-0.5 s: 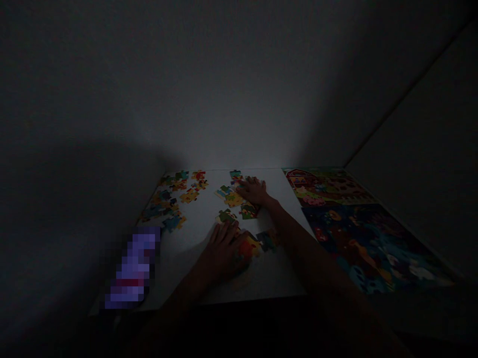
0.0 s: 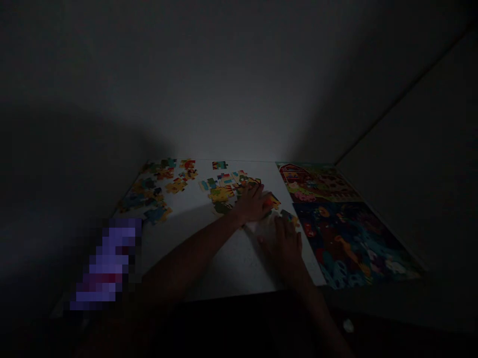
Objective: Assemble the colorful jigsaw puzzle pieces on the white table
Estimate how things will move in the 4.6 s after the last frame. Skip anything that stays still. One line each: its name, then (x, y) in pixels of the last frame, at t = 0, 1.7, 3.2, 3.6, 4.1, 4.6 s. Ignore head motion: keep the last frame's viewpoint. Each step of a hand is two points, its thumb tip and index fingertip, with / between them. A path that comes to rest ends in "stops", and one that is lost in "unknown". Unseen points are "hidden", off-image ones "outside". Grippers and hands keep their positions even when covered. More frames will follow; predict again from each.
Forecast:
blue jigsaw piece: (290, 219) (268, 168) stops
green jigsaw piece: (223, 208) (240, 195) hidden (255, 191) (258, 196) (258, 196)
red and orange jigsaw piece: (270, 202) (239, 165) (266, 180) (266, 180) (266, 180) (249, 180)
left hand: (271, 206)/(270, 193) (239, 176)/(239, 170) (216, 209)/(214, 197) (222, 218)/(228, 208) (221, 202)/(217, 189) (233, 211)/(241, 202)
right hand: (259, 232)/(275, 215) (249, 187)/(254, 179) (226, 188)/(232, 181) (243, 190)/(252, 181) (259, 177)/(264, 173) (252, 185)/(253, 178)

